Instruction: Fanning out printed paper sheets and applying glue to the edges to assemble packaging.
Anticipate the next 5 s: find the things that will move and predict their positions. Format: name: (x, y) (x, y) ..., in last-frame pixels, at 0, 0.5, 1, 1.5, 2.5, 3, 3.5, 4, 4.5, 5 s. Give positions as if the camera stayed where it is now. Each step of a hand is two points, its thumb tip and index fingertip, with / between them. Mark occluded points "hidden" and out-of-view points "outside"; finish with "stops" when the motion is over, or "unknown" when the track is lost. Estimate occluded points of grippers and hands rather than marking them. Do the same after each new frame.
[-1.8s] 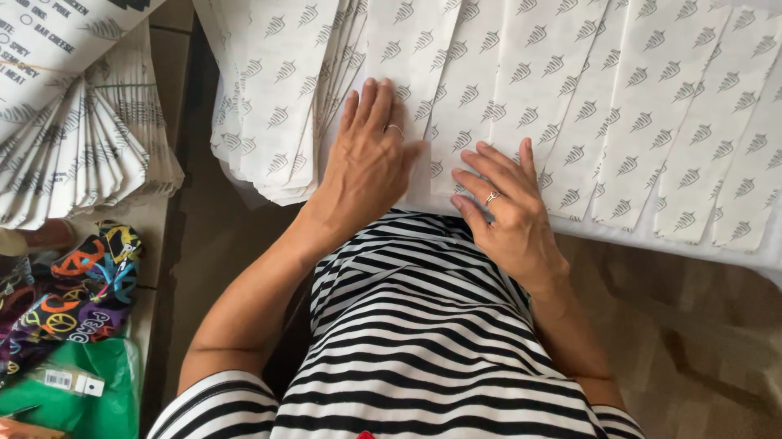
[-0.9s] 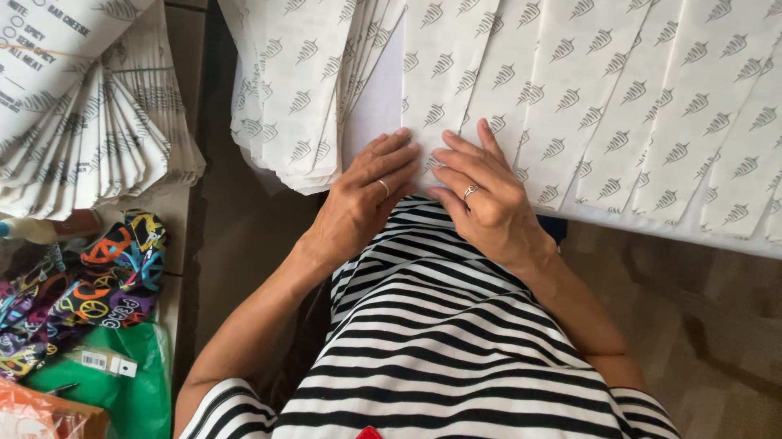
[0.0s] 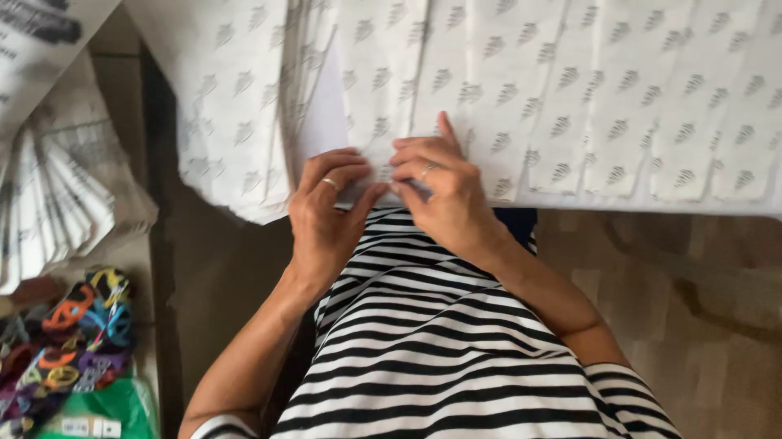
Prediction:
white printed paper sleeve: (381, 71) (364, 42) stops
left hand: (380, 180)/(367, 172) (373, 185)/(399, 180) (721, 168)/(750, 157) (727, 195)/(731, 174) (708, 207)/(731, 168) (743, 197)/(735, 170) (722, 175)/(729, 171) (703, 179)/(734, 167) (705, 147)/(721, 154) (670, 220)/(675, 168)
right hand: (386, 179)/(397, 180) (517, 166)/(532, 145) outside outside outside outside outside outside outside (779, 205)/outside

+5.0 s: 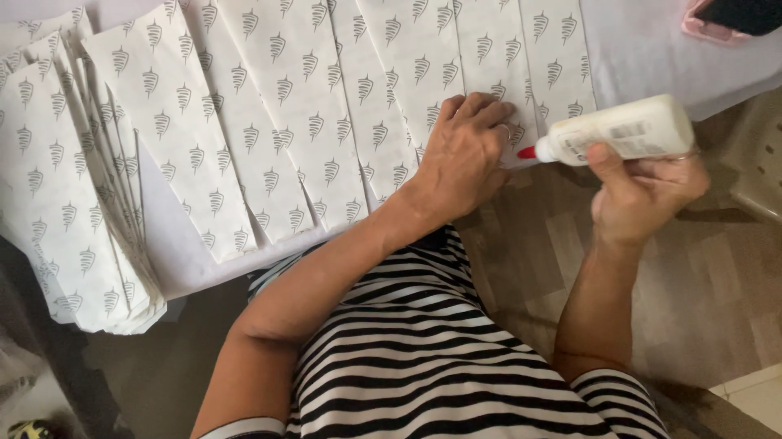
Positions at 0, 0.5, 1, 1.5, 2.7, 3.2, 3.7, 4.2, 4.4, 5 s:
white glue bottle with red tip: (613, 134) (655, 137) (632, 133) (618, 131) (664, 135) (552, 143) (526, 153) (518, 154) (536, 151) (561, 151)
left hand: (523, 181)/(504, 132) (514, 158)/(503, 140) (506, 159)/(495, 158) (489, 154)/(495, 152) (471, 139)/(498, 129) (443, 185)/(436, 152) (449, 183)/(440, 152) (429, 158)/(440, 152) (430, 156)/(440, 152) (394, 167)/(391, 168)
right hand: (593, 138)/(621, 133) (639, 140)/(668, 141) (615, 140)/(645, 141) (603, 139)/(638, 125) (649, 139)/(683, 120) (536, 154)/(562, 139) (509, 163)/(534, 151) (506, 167)/(529, 161) (521, 161)/(540, 158) (547, 165)/(569, 173)

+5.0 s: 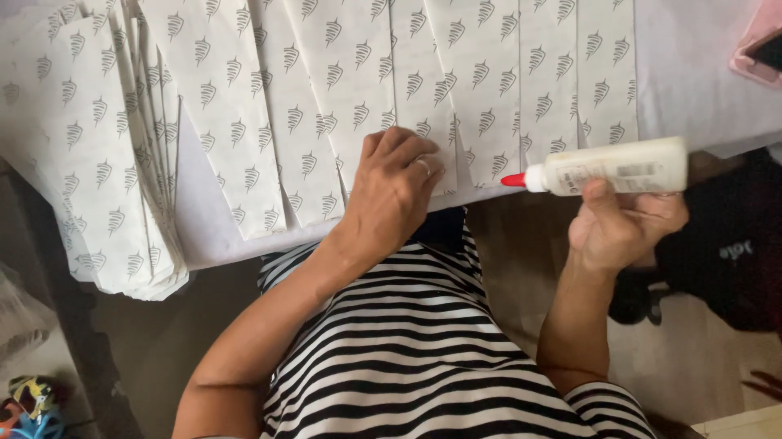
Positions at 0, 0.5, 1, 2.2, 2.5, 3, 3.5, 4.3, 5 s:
white glue bottle with red tip: (607, 168) (501, 173) (547, 169) (476, 177) (480, 173) (448, 183) (486, 174) (480, 179) (352, 194)
left hand: (440, 163)/(437, 165) (425, 213)/(425, 184) (427, 196)/(426, 180) (368, 218)/(362, 202) (366, 204)/(363, 184) (372, 232)/(362, 187) (370, 211)/(366, 180) (327, 192)/(325, 173) (306, 248)/(291, 226)
right hand: (591, 180)/(612, 190) (486, 192)/(514, 166) (537, 183)/(566, 158) (470, 196)/(495, 166) (472, 190)/(496, 158) (441, 201)/(461, 172) (481, 191)/(503, 162) (476, 196)/(528, 181) (347, 211)/(359, 185)

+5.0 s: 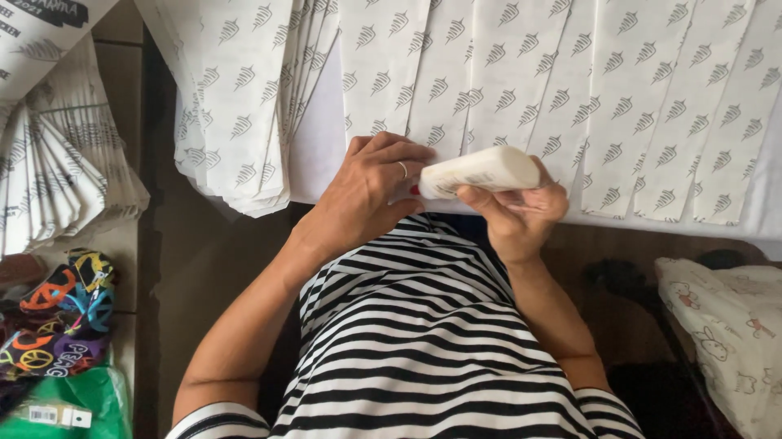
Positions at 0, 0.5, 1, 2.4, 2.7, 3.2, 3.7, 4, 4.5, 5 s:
white glue bottle with red tip: (479, 173) (500, 177) (548, 181) (426, 157) (452, 161) (400, 146) outside outside outside outside
left hand: (422, 209)/(420, 184) (421, 176)/(430, 175) (390, 160)/(418, 156) (357, 180)/(367, 165) (343, 171)/(367, 166) (357, 162)/(371, 170) (448, 138)/(487, 131) (688, 205)/(720, 201) (746, 217)/(750, 203) (724, 217)/(721, 217)
right hand: (466, 188)/(490, 167) (486, 191)/(513, 172) (536, 191)/(566, 169) (404, 176)/(430, 152) (432, 182)/(457, 158) (407, 168)/(432, 138) outside outside (773, 219)/outside (781, 215)/outside

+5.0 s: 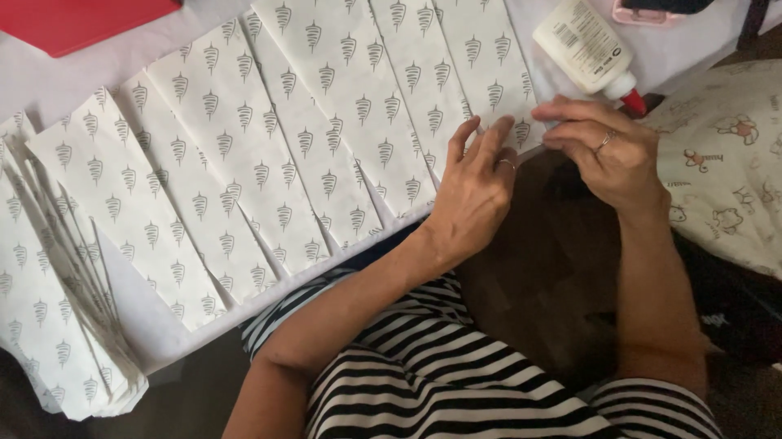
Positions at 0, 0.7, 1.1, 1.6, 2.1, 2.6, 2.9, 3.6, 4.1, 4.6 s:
left hand: (503, 161)/(505, 159) (499, 150)/(501, 130) (527, 134)/(500, 113) (489, 165)/(503, 132) (451, 191)/(453, 178) (451, 188)/(452, 178) (449, 196)/(452, 188) (442, 190)/(441, 202) (440, 181)/(435, 162) (458, 176)/(442, 154)
right hand: (541, 134)/(544, 135) (514, 127)/(539, 111) (527, 126)/(539, 109) (519, 123)/(534, 109) (466, 180)/(465, 162) (482, 168)/(479, 171) (483, 169)/(481, 170) (474, 164)/(480, 164) (450, 165)/(475, 147) (474, 152)/(476, 148)

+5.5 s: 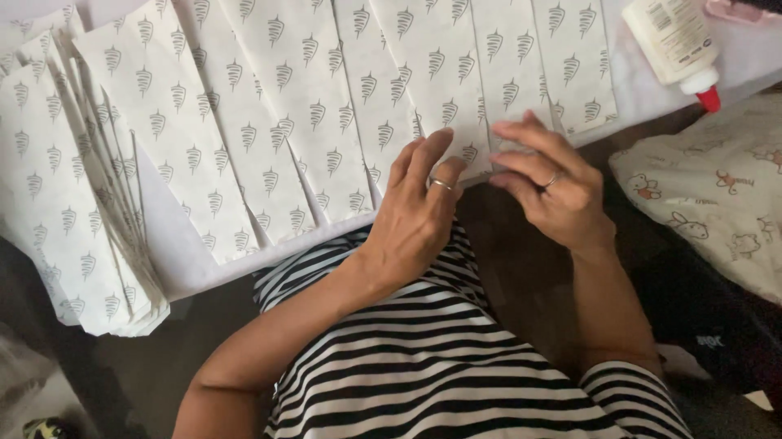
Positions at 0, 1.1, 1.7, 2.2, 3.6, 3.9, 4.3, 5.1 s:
left hand: (453, 177)/(456, 173) (445, 171)/(441, 183) (441, 180)/(437, 171) (448, 182)/(438, 161) (388, 205)/(382, 213) (387, 200)/(373, 209) (387, 207)/(372, 200) (374, 201)/(376, 202)
right hand: (485, 171)/(488, 155) (477, 161)/(491, 165) (473, 154)/(485, 145) (476, 153)/(482, 144) (410, 192)/(415, 194) (407, 185)/(420, 191) (403, 184)/(404, 175) (403, 182)/(396, 178)

